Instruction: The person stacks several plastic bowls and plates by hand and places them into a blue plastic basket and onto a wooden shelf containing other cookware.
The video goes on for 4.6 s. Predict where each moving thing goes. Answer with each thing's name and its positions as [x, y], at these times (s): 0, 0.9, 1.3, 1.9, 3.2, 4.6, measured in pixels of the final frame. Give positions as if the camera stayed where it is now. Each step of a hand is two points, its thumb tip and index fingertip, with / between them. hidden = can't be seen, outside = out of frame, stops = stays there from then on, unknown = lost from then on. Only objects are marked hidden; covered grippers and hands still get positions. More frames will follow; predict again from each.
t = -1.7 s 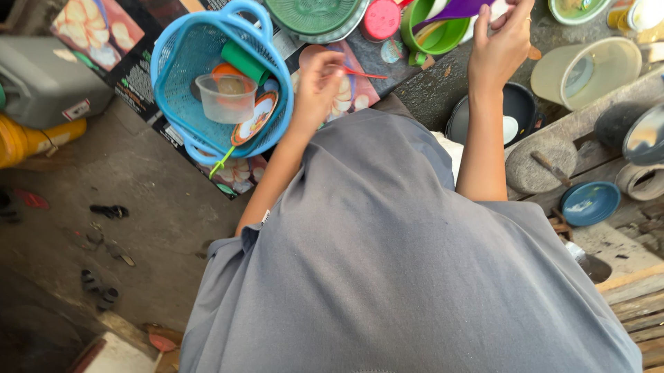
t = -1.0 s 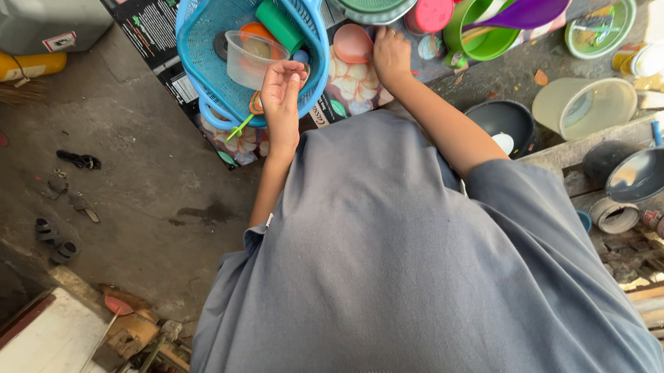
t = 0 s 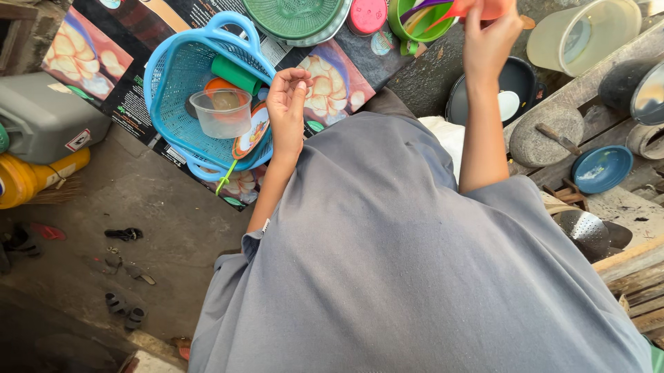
orange plastic ladle: [479, 7] [446, 24] stops
clear plastic tub: [222, 112] [222, 112] [223, 114] [236, 107] [303, 78] [303, 78]
orange-rimmed fruit pattern plate: [252, 132] [252, 132] [252, 132] [252, 132] [235, 136] [203, 167]
small lime green spatula: [226, 177] [226, 177] [226, 177] [226, 177] [194, 173] [247, 149]
left hand: [303, 83]/[303, 74] [247, 106]/[245, 99] [199, 164]/[193, 159] [197, 174]/[192, 170] [195, 173]/[187, 172] [198, 196]/[189, 179]
right hand: outside [409, 67]/[438, 81] [257, 124]/[258, 111] [245, 100]/[243, 94] [268, 135]/[247, 123] [221, 139]/[225, 124]

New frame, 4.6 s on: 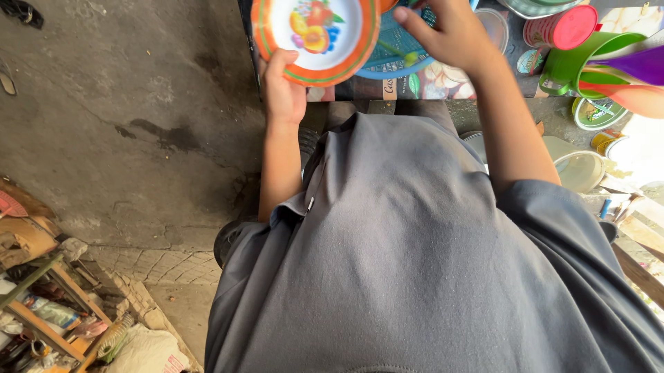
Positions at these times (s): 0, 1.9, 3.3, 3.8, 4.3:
orange-rimmed fruit pattern plate: [315, 26] outside [298, 44] [313, 37] [320, 37]
small lime green spatula: [399, 53] [593, 91] [581, 97] stops
small orange plastic bowl: [387, 4] hidden outside outside outside
left hand: [291, 54]/[290, 25] [385, 3]/outside [303, 83]/[281, 67] [314, 77]/[289, 60] [319, 78]/[301, 56]
right hand: [394, 18]/[399, 5] outside outside unknown

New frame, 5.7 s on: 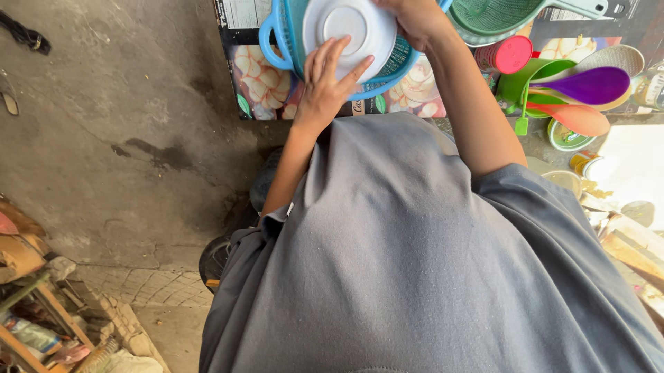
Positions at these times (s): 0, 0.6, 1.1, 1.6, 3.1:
orange-rimmed fruit pattern plate: [349, 31] [349, 28] [349, 26] [349, 32] [589, 244]
teal square mesh basket: [358, 41] [346, 44] [343, 34] [344, 19] [555, 170]
green plastic cup: hidden hidden hidden outside [630, 281]
left hand: [350, 81]/[370, 55] [304, 58]/[287, 35] [303, 51]/[282, 26] [294, 37]/[283, 17] [545, 191]/[594, 159]

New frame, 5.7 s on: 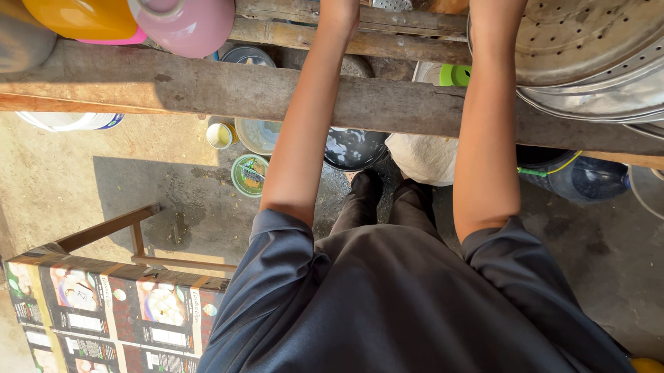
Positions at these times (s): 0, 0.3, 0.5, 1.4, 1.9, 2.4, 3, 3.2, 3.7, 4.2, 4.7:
round blue colander: outside outside outside outside outside outside outside outside outside [344, 323] [363, 229]

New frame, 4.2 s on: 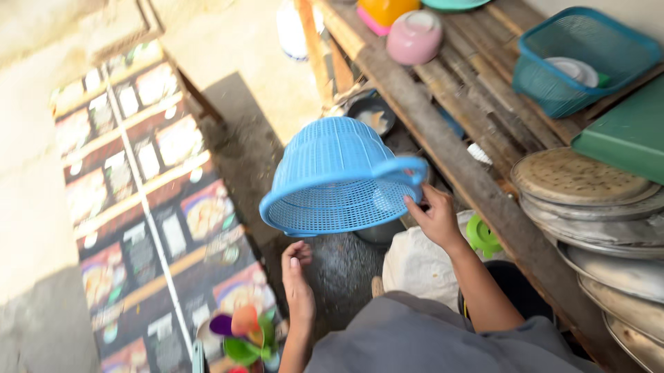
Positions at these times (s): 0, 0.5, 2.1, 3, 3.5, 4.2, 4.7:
round blue colander: [340, 178] [400, 155] outside hidden hidden hidden hidden
left hand: [292, 258]/[300, 243] [333, 153]/[348, 149] outside [409, 13]/[409, 8] [367, 143]/[365, 139] [300, 291]/[296, 288] outside
right hand: [405, 199]/[405, 184] [476, 154]/[478, 141] outside [474, 19]/[487, 14] [439, 139]/[444, 129] [304, 240]/[299, 233] outside

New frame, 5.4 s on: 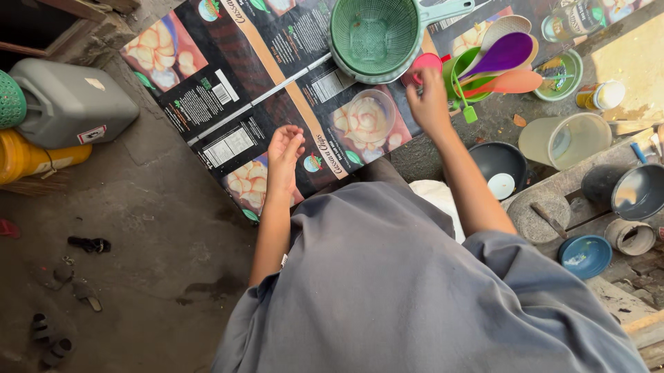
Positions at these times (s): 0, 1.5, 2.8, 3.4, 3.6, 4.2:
metal saucepan with nested green strainers: [376, 36] [338, 21] outside outside outside outside
left hand: [299, 137]/[296, 129] [309, 60]/[289, 41] outside outside outside outside

